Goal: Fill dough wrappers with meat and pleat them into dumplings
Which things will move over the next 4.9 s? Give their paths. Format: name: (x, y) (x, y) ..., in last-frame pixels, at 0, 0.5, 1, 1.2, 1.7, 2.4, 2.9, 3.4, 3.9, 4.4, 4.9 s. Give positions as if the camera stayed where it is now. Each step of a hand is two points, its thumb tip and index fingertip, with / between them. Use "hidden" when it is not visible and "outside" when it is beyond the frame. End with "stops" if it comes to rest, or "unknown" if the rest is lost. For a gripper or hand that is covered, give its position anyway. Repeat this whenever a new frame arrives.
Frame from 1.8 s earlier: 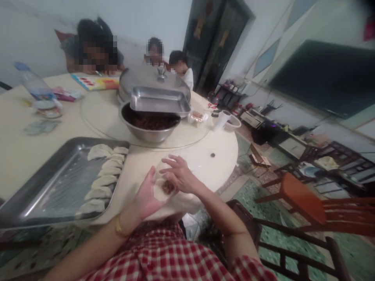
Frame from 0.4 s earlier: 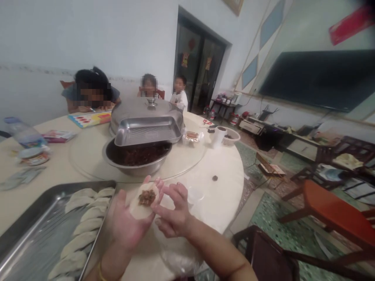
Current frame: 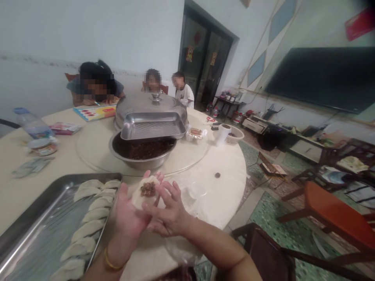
meat-filled dumpling wrapper: (146, 193) (144, 190) (144, 190) (144, 191) (145, 190) (150, 193) (154, 193) (158, 195) (162, 194) (164, 188) (163, 193)
left hand: (126, 182)/(148, 170) (119, 183)/(144, 169) (119, 182)/(144, 169) (121, 182)/(146, 169) (120, 182)/(145, 168) (128, 182)/(151, 172) (134, 182)/(154, 173) (141, 184)/(159, 177) (153, 184)/(168, 180) (151, 184)/(168, 178) (142, 187)/(164, 179)
right hand: (143, 231)/(141, 206) (149, 229)/(150, 207) (157, 217)/(155, 198) (162, 208)/(156, 191) (166, 192)/(163, 180) (166, 184)/(167, 176) (164, 184)/(165, 175) (165, 183)/(167, 173) (169, 181)/(169, 172) (178, 175)/(174, 170) (175, 205)/(166, 204)

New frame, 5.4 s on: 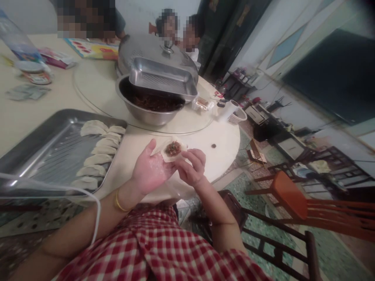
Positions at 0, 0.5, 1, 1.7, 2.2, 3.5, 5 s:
meat-filled dumpling wrapper: (173, 151) (174, 152) (172, 159) (169, 162) (169, 160) (158, 165) (155, 168)
left hand: (157, 140)/(179, 141) (158, 141)/(179, 141) (169, 153)/(173, 153) (173, 157)/(174, 158) (170, 154)/(174, 155) (158, 160)/(156, 162) (153, 167)/(154, 168)
right hand: (174, 166)/(169, 165) (176, 166)/(170, 165) (174, 167)/(170, 168) (176, 162)/(174, 161) (174, 157)/(171, 151) (159, 166)/(160, 156) (157, 169)/(156, 168)

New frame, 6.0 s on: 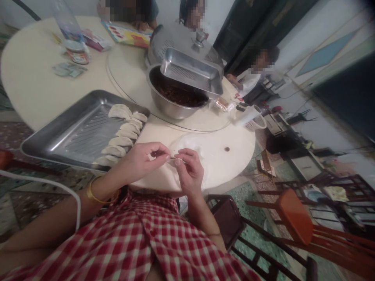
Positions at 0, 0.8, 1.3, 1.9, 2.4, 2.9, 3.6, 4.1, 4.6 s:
meat-filled dumpling wrapper: (172, 159) (167, 158) (168, 160) (167, 161) (166, 161) (164, 163) (163, 162) (163, 162) (169, 154)
left hand: (169, 156)/(167, 158) (165, 157)/(164, 157) (164, 157)/(163, 159) (164, 158)/(162, 160) (161, 162)/(163, 159) (160, 160)/(160, 160) (158, 156)/(157, 154) (158, 156)/(158, 154) (164, 150)/(164, 148)
right hand: (176, 162)/(174, 158) (171, 160)/(167, 159) (164, 162)/(166, 160) (165, 163)/(164, 160) (170, 158)/(170, 159) (166, 162)/(164, 163) (168, 161)/(162, 154) (167, 161)/(165, 150) (181, 153)/(177, 141)

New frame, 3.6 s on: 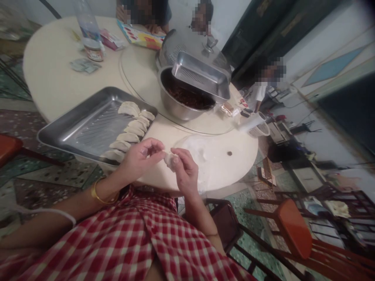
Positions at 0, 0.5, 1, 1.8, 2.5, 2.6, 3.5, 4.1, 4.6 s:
meat-filled dumpling wrapper: (169, 159) (170, 160) (176, 152) (184, 156) (184, 156) (184, 157) (184, 158) (187, 159) (188, 162)
left hand: (165, 154)/(164, 151) (166, 154)/(165, 151) (172, 148)/(172, 147) (184, 157)/(180, 156) (183, 157)/(179, 155) (183, 160)/(180, 154) (184, 159)/(185, 154) (188, 159)/(185, 155) (191, 163)/(189, 162)
right hand: (175, 159)/(169, 152) (174, 159)/(173, 149) (188, 152)/(185, 140) (193, 156)/(190, 157) (191, 156)/(188, 156) (192, 156)/(189, 156) (190, 163)/(191, 162) (198, 161)/(198, 157) (198, 162)/(195, 164)

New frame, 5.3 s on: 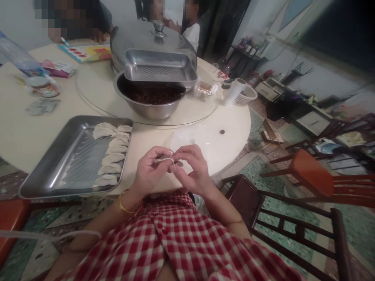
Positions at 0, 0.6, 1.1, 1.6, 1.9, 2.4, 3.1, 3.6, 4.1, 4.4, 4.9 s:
meat-filled dumpling wrapper: (168, 161) (170, 163) (171, 162) (174, 163) (176, 165) (179, 165) (181, 165) (180, 165) (181, 162) (181, 161) (179, 165)
left hand: (172, 160)/(171, 157) (173, 164)/(173, 160) (175, 163)/(174, 160) (174, 162)/(174, 160) (178, 167)/(178, 163) (182, 165)/(183, 165) (183, 167)/(189, 166) (183, 166)/(184, 162) (185, 161)/(185, 160) (182, 161)/(183, 157) (183, 165)/(184, 157)
right hand: (174, 165)/(172, 161) (185, 167)/(179, 165) (182, 166)/(179, 160) (185, 168)/(186, 166) (185, 160)/(186, 164) (188, 164)/(185, 165) (189, 161)/(188, 161) (189, 165)/(187, 165) (188, 165)/(185, 161) (186, 164)/(184, 161) (184, 165)/(179, 163)

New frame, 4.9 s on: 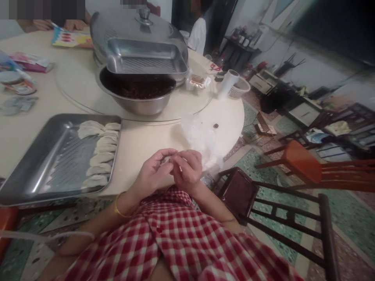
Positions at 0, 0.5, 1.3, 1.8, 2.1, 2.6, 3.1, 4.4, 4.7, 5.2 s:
meat-filled dumpling wrapper: (170, 162) (170, 160) (172, 162) (170, 164) (171, 169) (171, 170) (169, 164) (165, 163) stops
left hand: (174, 162)/(175, 153) (171, 158)/(172, 155) (170, 163)/(172, 158) (171, 167)/(173, 157) (170, 175)/(173, 157) (175, 177)/(176, 157) (166, 167)/(168, 168) (158, 163)/(161, 163) (160, 163)/(163, 162) (158, 164)/(159, 162)
right hand: (175, 162)/(169, 160) (179, 162)/(177, 157) (177, 165)/(177, 165) (178, 166)/(174, 158) (176, 175)/(178, 157) (179, 180)/(172, 167) (173, 172)/(169, 160) (169, 164)/(163, 156) (168, 164)/(163, 157) (170, 161)/(164, 154)

